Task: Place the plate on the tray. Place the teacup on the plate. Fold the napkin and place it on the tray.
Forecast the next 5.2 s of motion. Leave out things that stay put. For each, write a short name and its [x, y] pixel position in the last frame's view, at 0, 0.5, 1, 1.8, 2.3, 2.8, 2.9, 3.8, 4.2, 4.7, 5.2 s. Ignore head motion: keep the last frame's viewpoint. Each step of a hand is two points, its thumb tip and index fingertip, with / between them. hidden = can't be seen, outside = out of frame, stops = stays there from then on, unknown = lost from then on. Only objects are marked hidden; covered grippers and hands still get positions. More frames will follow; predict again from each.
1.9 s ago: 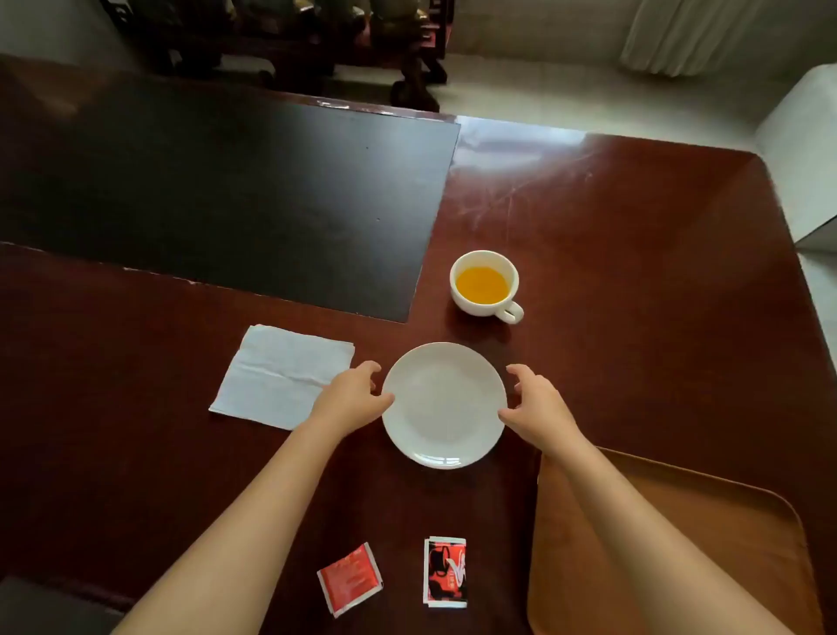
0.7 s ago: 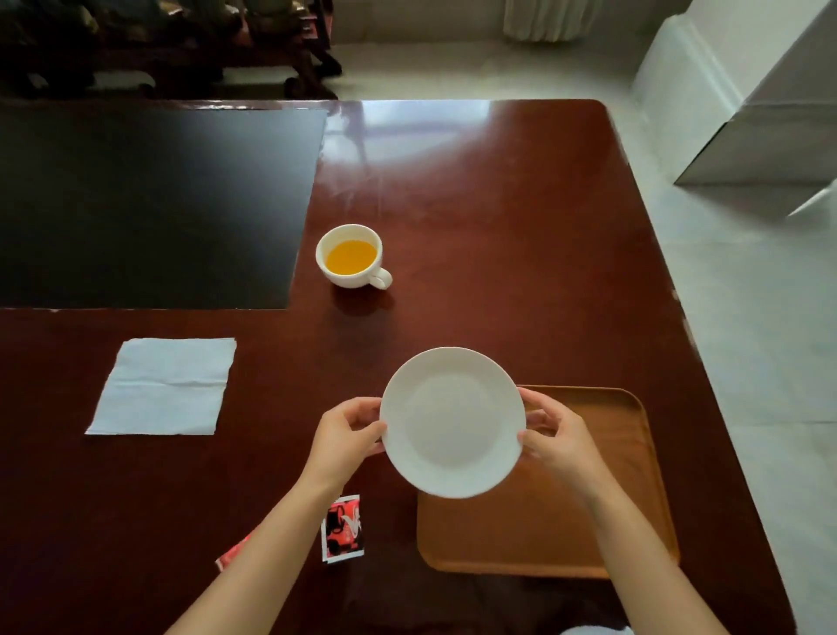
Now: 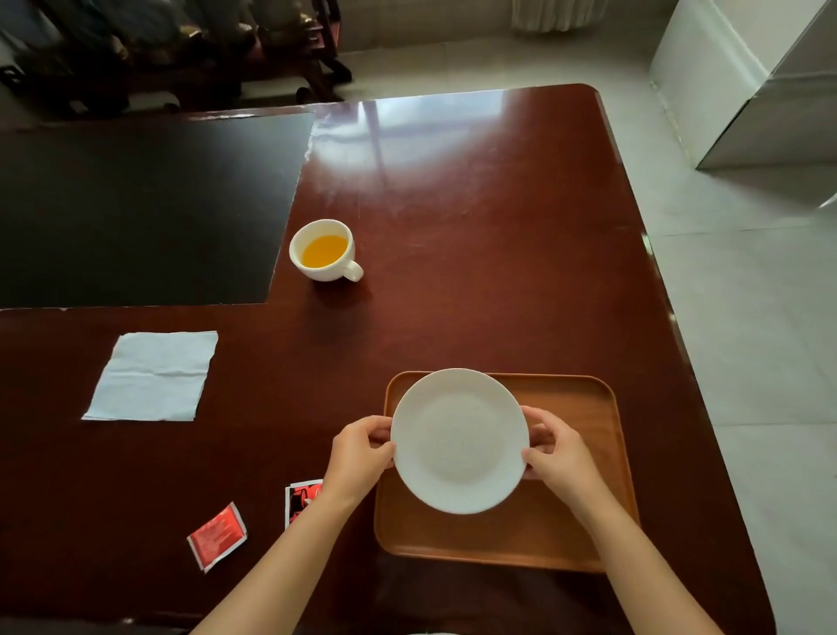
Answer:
white teacup with tea: [323, 250] [323, 250] [323, 250] [326, 249] [341, 285] [372, 312] [386, 325] [462, 435] stops
left hand: [398, 438]/[400, 419] [395, 438]/[390, 419] [333, 368]/[321, 338] [314, 279]/[311, 219] [327, 314]/[319, 263] [359, 346]/[344, 285] [372, 359]/[359, 296] [455, 477]/[440, 401] [439, 476]/[425, 393] [381, 421]/[386, 402] [255, 398]/[258, 400]
right hand: [508, 445]/[510, 406] [524, 433]/[520, 408] [417, 336]/[420, 325] [361, 276]/[362, 271] [390, 288]/[377, 275] [429, 316]/[413, 302] [446, 332]/[429, 319] [523, 448]/[506, 428] [523, 451]/[506, 429] [502, 401]/[491, 386] [339, 371]/[322, 366]

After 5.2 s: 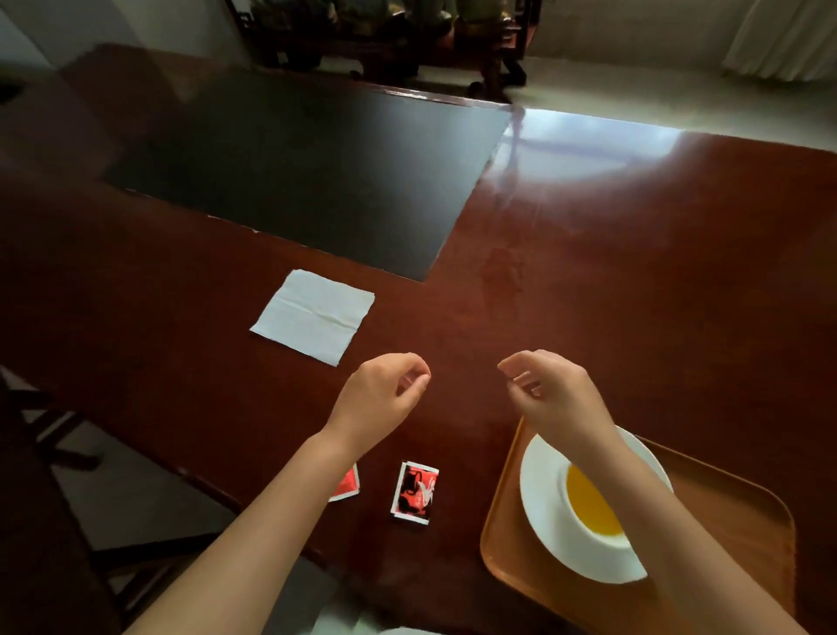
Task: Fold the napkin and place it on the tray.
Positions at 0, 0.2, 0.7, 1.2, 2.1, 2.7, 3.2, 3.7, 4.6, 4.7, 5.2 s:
white paper napkin: [314, 316] [314, 316] [314, 316] [320, 315] [325, 316] [343, 326] [349, 331] [347, 330] [351, 318] stops
left hand: [425, 376]/[426, 379] [362, 364]/[363, 365] [279, 338]/[283, 338] [281, 325]/[279, 293] [281, 303]/[282, 298] [321, 314]/[330, 282] [325, 340]/[344, 305] [300, 356]/[319, 322] [316, 315]/[316, 299] [318, 315]/[318, 297] [331, 317]/[345, 289]
right hand: [514, 382]/[498, 371] [433, 358]/[420, 350] [345, 330]/[339, 326] [322, 324]/[340, 292] [321, 331]/[344, 305] [340, 319]/[361, 291] [340, 333]/[363, 308] [331, 356]/[343, 344] [355, 324]/[358, 316] [355, 327]/[361, 311] [337, 321]/[354, 297]

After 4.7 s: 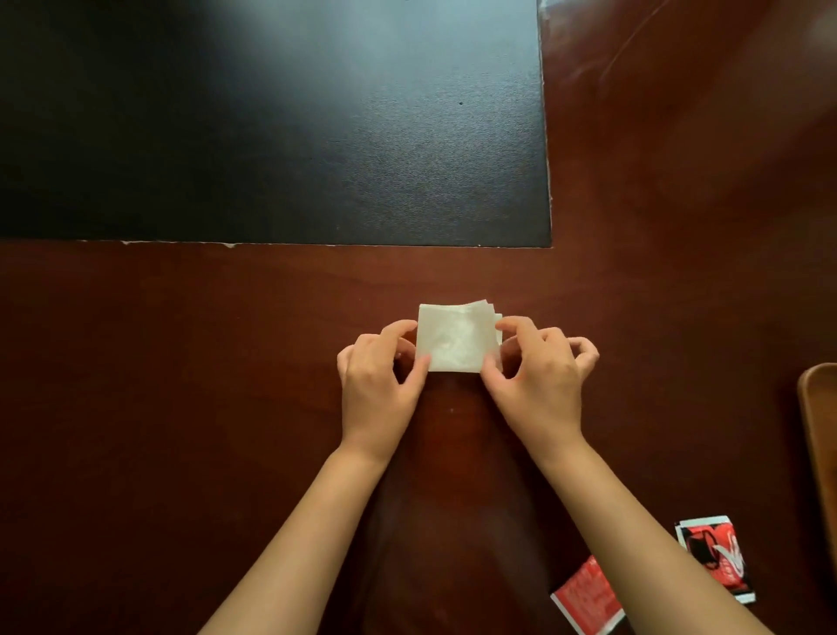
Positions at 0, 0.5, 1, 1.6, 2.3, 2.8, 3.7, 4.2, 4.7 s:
white paper napkin: [459, 336] [462, 340] [455, 343] [456, 343] [461, 336] [582, 364] outside outside outside
left hand: [425, 356]/[415, 328] [453, 354]/[454, 301] [417, 352]/[409, 301] [415, 319]/[422, 315] [427, 339]/[430, 327] [515, 365]/[521, 352] outside outside outside
right hand: [494, 354]/[496, 328] [465, 356]/[468, 308] [485, 359]/[498, 309] [484, 361]/[499, 309] [482, 347]/[542, 284] [621, 376]/[629, 342] unknown

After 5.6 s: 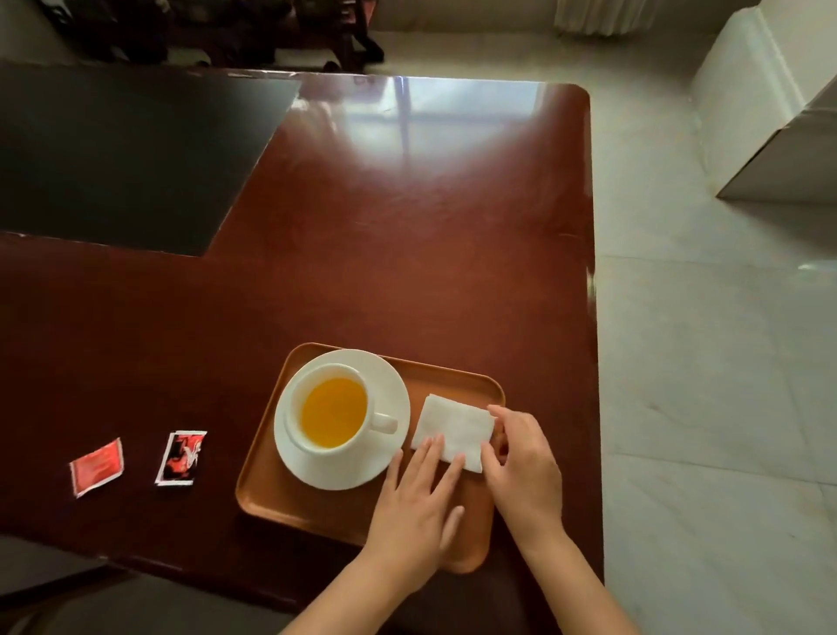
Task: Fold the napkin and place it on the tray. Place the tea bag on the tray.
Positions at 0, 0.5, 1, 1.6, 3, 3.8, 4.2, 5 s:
red tea bag packet: [97, 467] [97, 467] [97, 467] [97, 467] [114, 472] [76, 463] [61, 454] [55, 486]
red and black tea bag packet: [180, 457] [180, 457] [180, 457] [180, 457] [153, 462] [136, 477] outside outside
left hand: [464, 493]/[464, 438] [470, 493]/[463, 433] [447, 477]/[442, 467] [188, 538]/[175, 537] [94, 510]/[102, 483] [57, 452]/[72, 456] [43, 442]/[56, 439] [63, 487]/[63, 473]
right hand: [477, 442]/[484, 411] [476, 458]/[477, 418] [459, 452]/[459, 455] [270, 515]/[258, 513] [159, 471]/[177, 442] [175, 469]/[177, 452] [40, 451]/[31, 442] [67, 484]/[81, 472]

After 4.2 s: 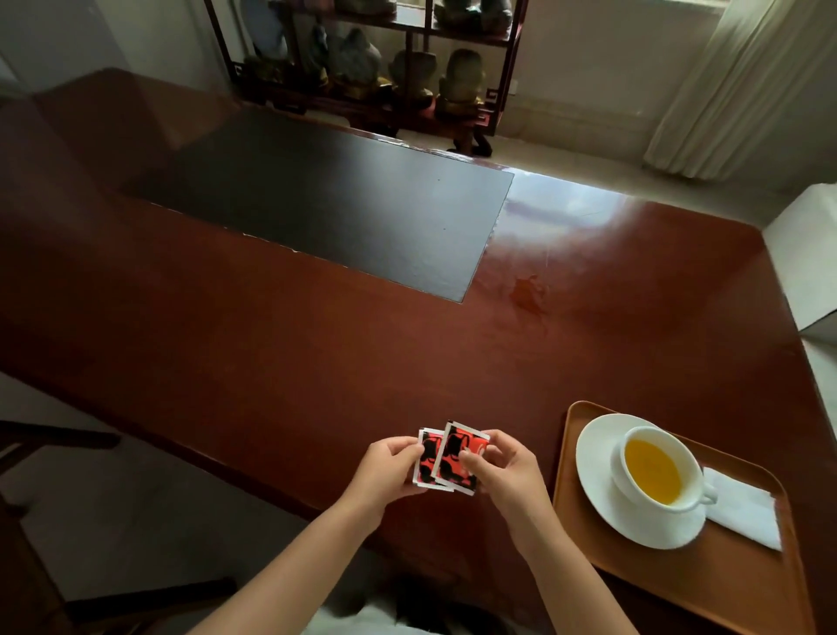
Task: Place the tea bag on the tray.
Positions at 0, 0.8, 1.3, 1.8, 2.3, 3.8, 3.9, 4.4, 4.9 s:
red tea bag packet: [432, 460] [502, 491] [670, 564] [773, 589] [746, 575] hidden hidden hidden hidden
red and black tea bag packet: [462, 457] [532, 504] [751, 599] outside outside outside stops
left hand: [419, 445]/[437, 445] [514, 493]/[522, 480] [683, 558]/[698, 554] [768, 582]/[800, 592] [752, 571]/[731, 536] [717, 574]/[722, 564] [678, 531]/[682, 523] [584, 446]/[574, 434] [571, 448]/[575, 447]
right hand: [459, 454]/[457, 445] [528, 491]/[534, 482] [702, 574]/[709, 564] [795, 597]/[796, 591] [773, 588]/[784, 571] [759, 583]/[756, 570] [744, 551]/[738, 540] [694, 520]/[696, 506] [695, 524]/[694, 507]

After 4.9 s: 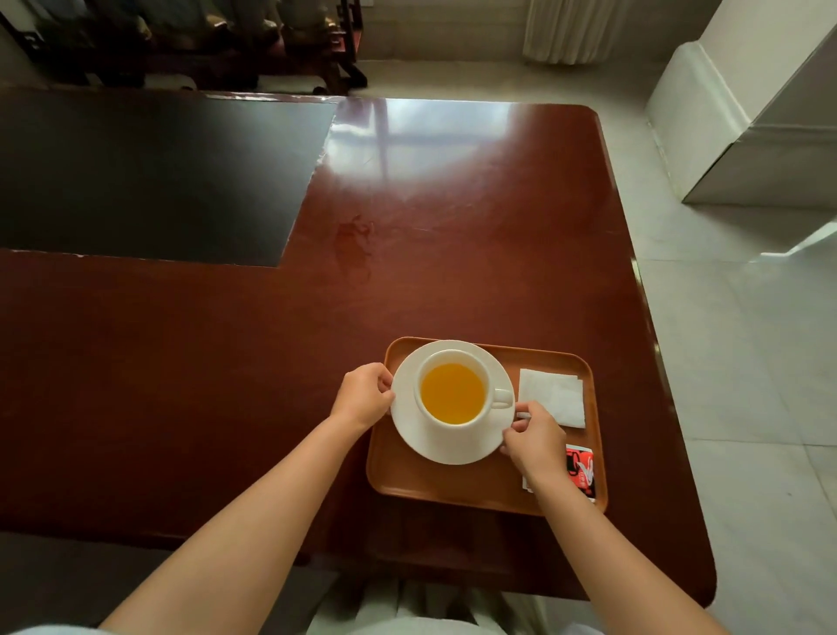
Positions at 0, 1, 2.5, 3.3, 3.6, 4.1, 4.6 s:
white plate: [452, 402] [446, 422] stops
white teacup with tea: [452, 390] [447, 411] stops
red and black tea bag packet: [573, 471] [573, 471] [573, 471] [610, 478] [600, 472] stops
left hand: [388, 389]/[391, 387] [398, 459]/[398, 459] [577, 528]/[569, 465] [566, 527]/[553, 463] [561, 527]/[549, 465] [556, 522]/[546, 461] [562, 515]/[551, 453]
right hand: [506, 427]/[507, 411] [496, 420]/[497, 396] [564, 436]/[549, 400] [585, 490]/[577, 452] [585, 500]/[578, 462] [580, 490]/[573, 453] [580, 490]/[574, 452]

